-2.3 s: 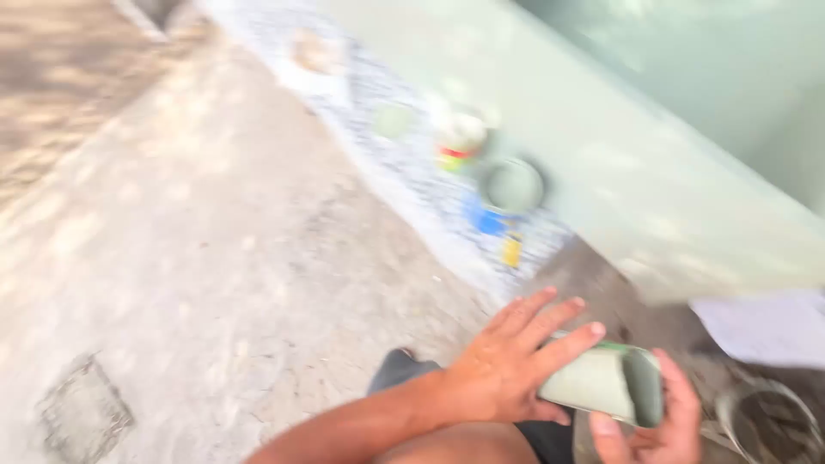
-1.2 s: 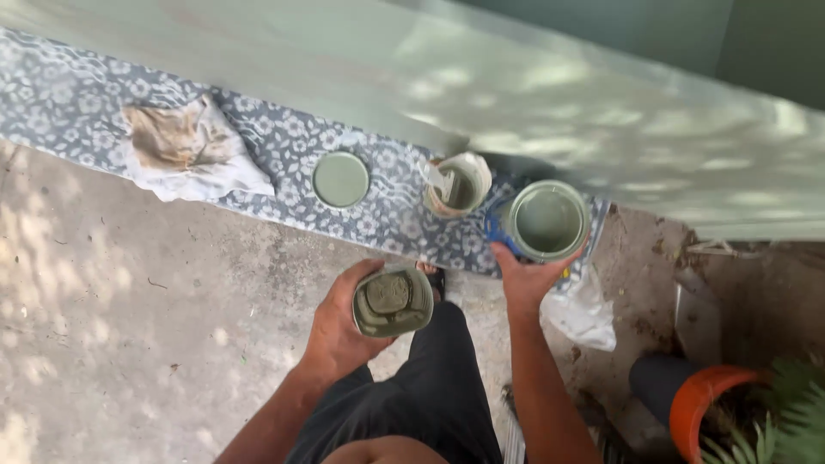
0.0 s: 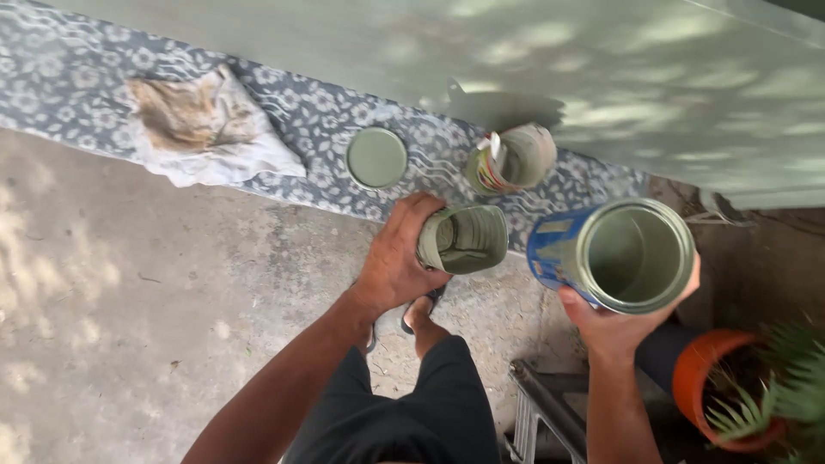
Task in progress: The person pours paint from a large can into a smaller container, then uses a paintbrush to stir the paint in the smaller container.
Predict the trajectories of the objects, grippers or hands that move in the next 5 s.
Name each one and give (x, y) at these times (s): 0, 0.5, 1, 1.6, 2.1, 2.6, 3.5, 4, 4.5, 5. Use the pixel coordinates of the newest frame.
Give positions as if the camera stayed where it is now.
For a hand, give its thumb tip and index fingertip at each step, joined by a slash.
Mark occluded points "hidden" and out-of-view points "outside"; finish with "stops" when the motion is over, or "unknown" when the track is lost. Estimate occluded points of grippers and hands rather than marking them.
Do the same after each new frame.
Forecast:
small gray-green paint container: (463, 240) (476, 255) (478, 258) (471, 257) (463, 254) (464, 252) (458, 249) stops
large blue paint can: (614, 255) (585, 327) (587, 317) (568, 314) (545, 309) (532, 304) (515, 296) (509, 297) (500, 298) (490, 301)
left hand: (446, 275)/(444, 204) (453, 287)/(456, 209) (461, 297)/(464, 209) (458, 305)/(459, 213) (451, 302)/(453, 209) (451, 299)/(452, 205) (450, 294)/(449, 202) stops
right hand: (569, 289)/(688, 251) (558, 342)/(674, 258) (578, 340)/(701, 233) (577, 350)/(684, 211) (570, 351)/(663, 201) (567, 349)/(648, 188) (563, 347)/(633, 180) (561, 347)/(625, 184) (555, 344)/(610, 184) (544, 342)/(595, 186)

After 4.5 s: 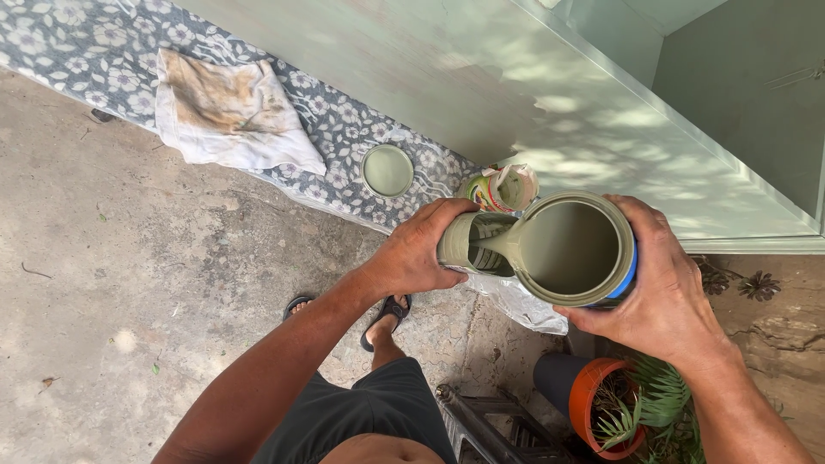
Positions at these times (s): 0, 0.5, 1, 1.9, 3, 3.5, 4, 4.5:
large blue paint can: (574, 250) (572, 249) (572, 248) (581, 248) (584, 249) (591, 247) (595, 249) (596, 252)
right hand: (564, 310)/(610, 199) (559, 307)/(601, 198) (561, 308)/(604, 198) (570, 311)/(629, 196) (564, 309)/(628, 205) (569, 305)/(636, 203) (571, 306)/(651, 208) (569, 306)/(649, 214)

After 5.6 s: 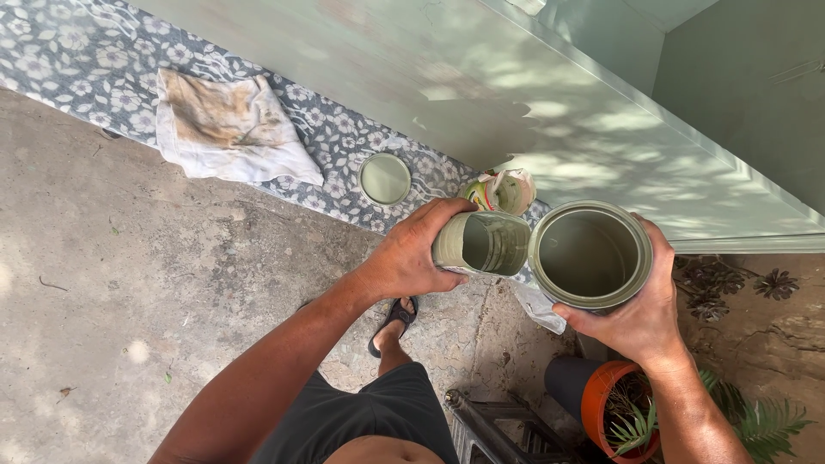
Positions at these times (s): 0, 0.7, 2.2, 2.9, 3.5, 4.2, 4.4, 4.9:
small gray-green paint container: (482, 244) (483, 244) (444, 238) (444, 229) (448, 227) (472, 224) stops
large blue paint can: (589, 256) (591, 256) (554, 237) (569, 223) stops
cut plastic cup with red and green label: (500, 192) (500, 192) (500, 192) (500, 192) (505, 196) (519, 210) (544, 214) (511, 187)
white-handled paintbrush: (494, 186) (494, 186) (494, 186) (494, 186) (498, 189) (508, 205) (523, 209) (509, 205)
left hand: (464, 282)/(473, 207) (464, 283)/(475, 209) (439, 261)/(439, 211) (439, 255)/(442, 199) (432, 253)/(439, 193) (452, 235)/(463, 172) (507, 247)/(512, 167) (469, 218)/(491, 144)
right hand: (562, 310)/(641, 220) (561, 310)/(642, 222) (505, 268)/(572, 252) (532, 295)/(611, 294) (464, 219)/(517, 200) (477, 219)/(519, 205) (492, 222)/(535, 205) (498, 271)/(574, 201)

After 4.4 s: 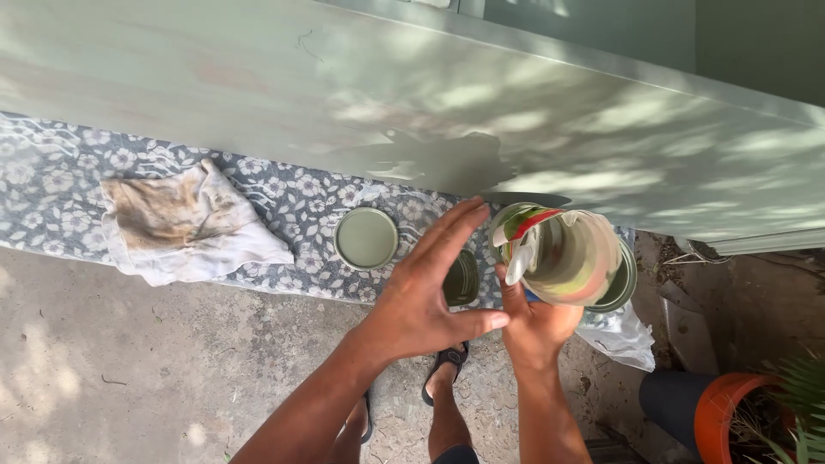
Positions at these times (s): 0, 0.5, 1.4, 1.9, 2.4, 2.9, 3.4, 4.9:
cut plastic cup with red and green label: (558, 254) (470, 254) (423, 270) (416, 263) (417, 254) (426, 256) stops
white-handled paintbrush: (521, 259) (455, 297) (518, 322) (532, 317) (543, 324) (553, 323) (544, 323) (543, 323)
left hand: (503, 323)/(486, 210) (441, 291)/(439, 192) (386, 290)/(412, 220) (373, 280)/(410, 217) (380, 247)/(421, 210) (393, 245)/(433, 212) (402, 234)/(433, 215) (390, 243)/(432, 212)
right hand: (498, 267)/(548, 237) (484, 376)/(573, 260) (545, 320)/(541, 295) (560, 324)/(556, 305) (578, 342)/(571, 320) (578, 341)/(568, 321) (565, 341)/(556, 322) (566, 341)/(554, 322)

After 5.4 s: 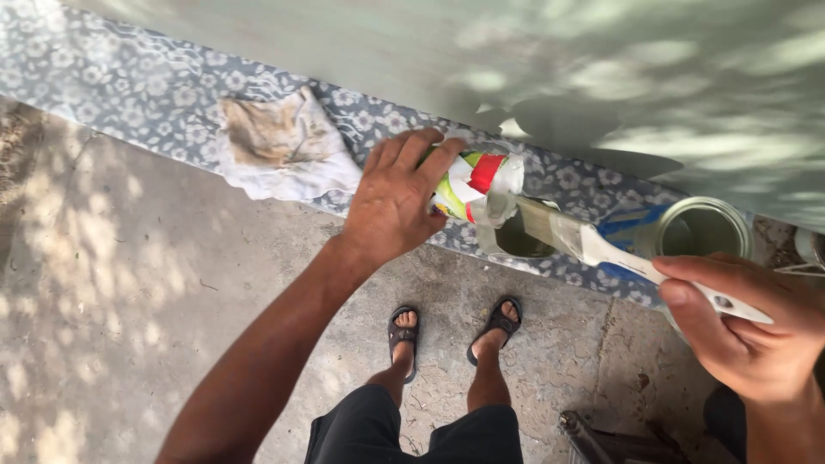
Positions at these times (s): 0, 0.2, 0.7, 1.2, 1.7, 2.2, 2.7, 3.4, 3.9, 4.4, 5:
cut plastic cup with red and green label: (473, 184) (446, 175) (392, 124) (378, 125) stops
white-handled paintbrush: (619, 258) (610, 253) (606, 251) (611, 237) (605, 234) (630, 233) (638, 238) (644, 242) (609, 245) (629, 226) (644, 231)
left hand: (442, 220)/(460, 143) (439, 219)/(423, 146) (422, 160)/(363, 112) (527, 285)/(506, 188) (529, 265)/(518, 189) stops
right hand: (668, 279)/(665, 257) (665, 279)/(659, 255) (659, 276)/(648, 252) (654, 235)/(651, 227) (634, 231)/(634, 220) (673, 219)/(672, 215) (689, 231)/(688, 226) (691, 248)/(693, 233) (671, 276)/(648, 243) (671, 225)/(671, 217) (694, 225)/(686, 225)

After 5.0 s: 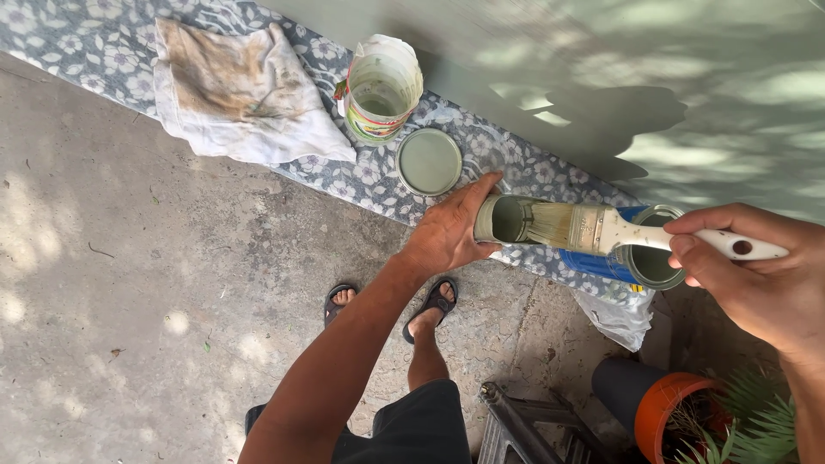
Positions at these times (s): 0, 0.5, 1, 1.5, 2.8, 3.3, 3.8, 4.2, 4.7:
white-handled paintbrush: (632, 233) (648, 240) (660, 247) (613, 249) (650, 249) (648, 249) (741, 257) (801, 274) (758, 233)
left hand: (498, 255)/(500, 175) (500, 254)/(500, 173) (501, 256)/(499, 172) (497, 255)/(499, 172) (497, 254)/(498, 173) (494, 253)/(499, 173) (510, 259)/(513, 171) (514, 256)/(508, 160) (511, 254)/(507, 163)
right hand: (678, 232)/(669, 231) (692, 240)/(683, 240) (705, 256)/(699, 239) (635, 289)/(627, 255) (682, 252)/(678, 256) (684, 250)/(683, 256) (800, 264)/(804, 264) outside (780, 224)/(797, 235)

